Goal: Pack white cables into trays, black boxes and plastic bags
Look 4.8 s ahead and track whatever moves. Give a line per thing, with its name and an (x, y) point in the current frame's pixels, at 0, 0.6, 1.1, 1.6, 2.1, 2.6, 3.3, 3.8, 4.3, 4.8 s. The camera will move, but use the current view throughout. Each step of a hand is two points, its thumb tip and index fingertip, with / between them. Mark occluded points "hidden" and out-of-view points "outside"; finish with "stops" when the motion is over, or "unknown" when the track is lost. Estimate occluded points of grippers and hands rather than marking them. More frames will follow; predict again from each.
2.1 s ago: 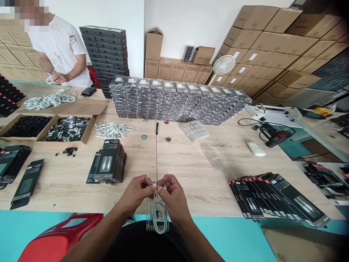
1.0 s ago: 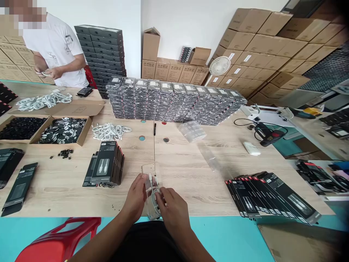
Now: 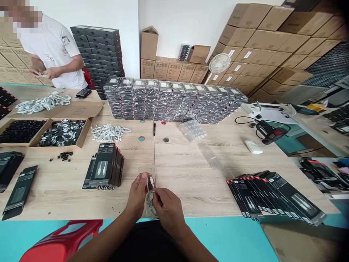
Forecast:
coiled white cable: (151, 198) (151, 202) (150, 203) (152, 210) (152, 215) (152, 217) (153, 197) (154, 197) (154, 200) (151, 194)
clear plastic tray: (149, 193) (149, 194) (149, 196) (151, 202) (151, 208) (151, 210) (152, 194) (152, 192) (151, 194) (149, 190)
left hand: (145, 173)/(152, 178) (156, 183)/(152, 182) (155, 179)/(150, 182) (151, 173)/(154, 182) (157, 188)/(152, 185) (159, 191)/(154, 188) (149, 174)/(146, 170) (154, 180)/(155, 178) (155, 184)/(157, 184) (148, 177)/(150, 177)
right hand: (156, 193)/(150, 192) (156, 194)/(152, 195) (156, 199)/(150, 202) (161, 186)/(165, 173) (158, 189)/(161, 179) (160, 193)/(165, 186) (155, 211)/(153, 186) (158, 195)/(156, 188) (157, 192)/(154, 193) (151, 206)/(159, 187)

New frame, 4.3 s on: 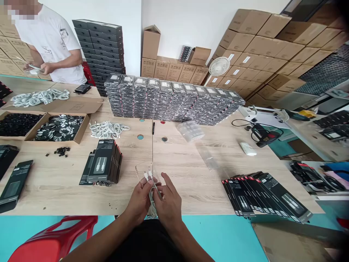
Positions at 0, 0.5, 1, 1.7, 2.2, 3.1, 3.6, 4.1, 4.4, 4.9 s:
coiled white cable: (152, 195) (149, 190) (149, 194) (156, 187) (152, 186) (161, 201) (161, 202) (160, 203) (163, 202) (163, 208)
clear plastic tray: (149, 190) (148, 186) (148, 188) (155, 179) (150, 178) (161, 195) (161, 197) (160, 198) (163, 198) (163, 203)
left hand: (154, 180)/(156, 180) (147, 173)/(149, 174) (153, 178)/(153, 179) (158, 181)/(158, 177) (153, 177)/(149, 173) (162, 181)/(159, 176) (164, 181)/(160, 180) (161, 182)/(158, 180) (165, 181)/(161, 180) (162, 178)/(159, 178)
right hand: (156, 188)/(152, 189) (150, 201)/(157, 183) (151, 197)/(154, 184) (163, 187)/(158, 178) (157, 189)/(161, 175) (165, 182)/(166, 171) (164, 179)/(167, 173) (164, 178)/(167, 173) (167, 176)/(169, 171) (173, 170)/(167, 174)

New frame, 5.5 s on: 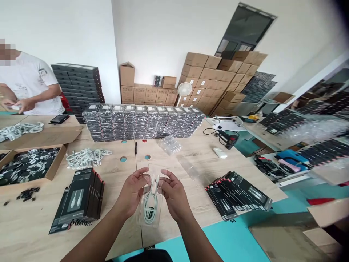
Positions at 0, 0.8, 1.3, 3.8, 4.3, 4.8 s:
coiled white cable: (151, 206) (180, 184) (190, 189) (82, 200) (60, 182) hidden
clear plastic tray: (151, 199) (180, 180) (190, 185) (88, 194) (66, 176) hidden
black cable box: (76, 195) (76, 195) (76, 195) (40, 196) (61, 203) (154, 186)
left hand: (150, 177)/(148, 169) (180, 189)/(176, 182) (191, 180)/(187, 176) (40, 209)/(22, 190) (58, 215)/(43, 186) (149, 191)/(145, 181)
right hand: (159, 180)/(162, 171) (193, 170)/(192, 163) (196, 182)/(196, 174) (94, 169)/(114, 154) (81, 161)/(94, 147) (162, 183)/(162, 175)

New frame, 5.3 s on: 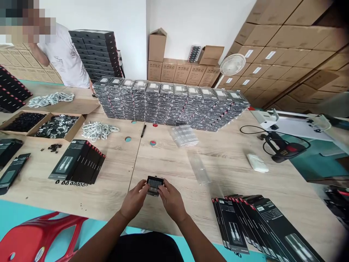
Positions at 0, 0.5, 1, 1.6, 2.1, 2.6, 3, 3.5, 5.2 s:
black cable box: (154, 186) (156, 186) (155, 187) (154, 190) (154, 191) (153, 190) (155, 194) (169, 206) outside
left hand: (143, 190)/(151, 184) (144, 188)/(152, 185) (147, 189)/(153, 185) (147, 193)/(152, 188) (149, 188)/(153, 184) (147, 190)/(152, 185) (153, 199)/(162, 188) (166, 213)/(173, 194) outside
right hand: (161, 190)/(157, 186) (162, 190)/(158, 184) (164, 191)/(159, 186) (161, 194)/(155, 192) (160, 189)/(157, 185) (160, 192)/(155, 189) (172, 175)/(168, 172) (180, 176)/(180, 173) unknown

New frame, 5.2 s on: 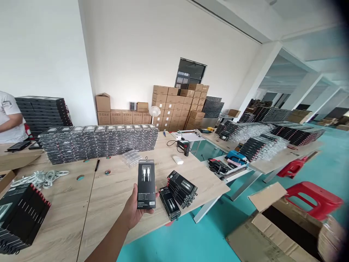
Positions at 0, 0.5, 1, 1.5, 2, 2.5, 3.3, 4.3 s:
black cable box: (146, 184) (174, 169) (169, 202) (181, 248) (169, 196) (170, 199) hidden hidden
short stack of black boxes: (170, 203) (170, 203) (170, 203) (170, 203) (170, 203) (170, 203) (170, 203) (175, 196)
left hand: (138, 183)/(150, 181) (170, 167)/(177, 167) (169, 202)/(163, 204) (179, 233)/(173, 233) (163, 206)/(162, 209) (171, 198)/(169, 201) (174, 188)/(168, 190) unknown

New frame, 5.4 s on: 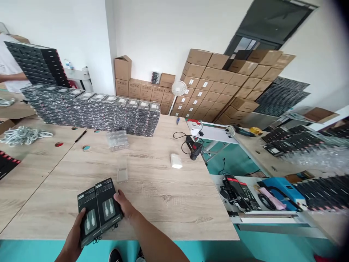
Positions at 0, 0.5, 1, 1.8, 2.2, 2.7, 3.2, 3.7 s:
bundle of plastic bags: (176, 161) (176, 161) (173, 166) (170, 197) (167, 213) (171, 191) (176, 191) (177, 190)

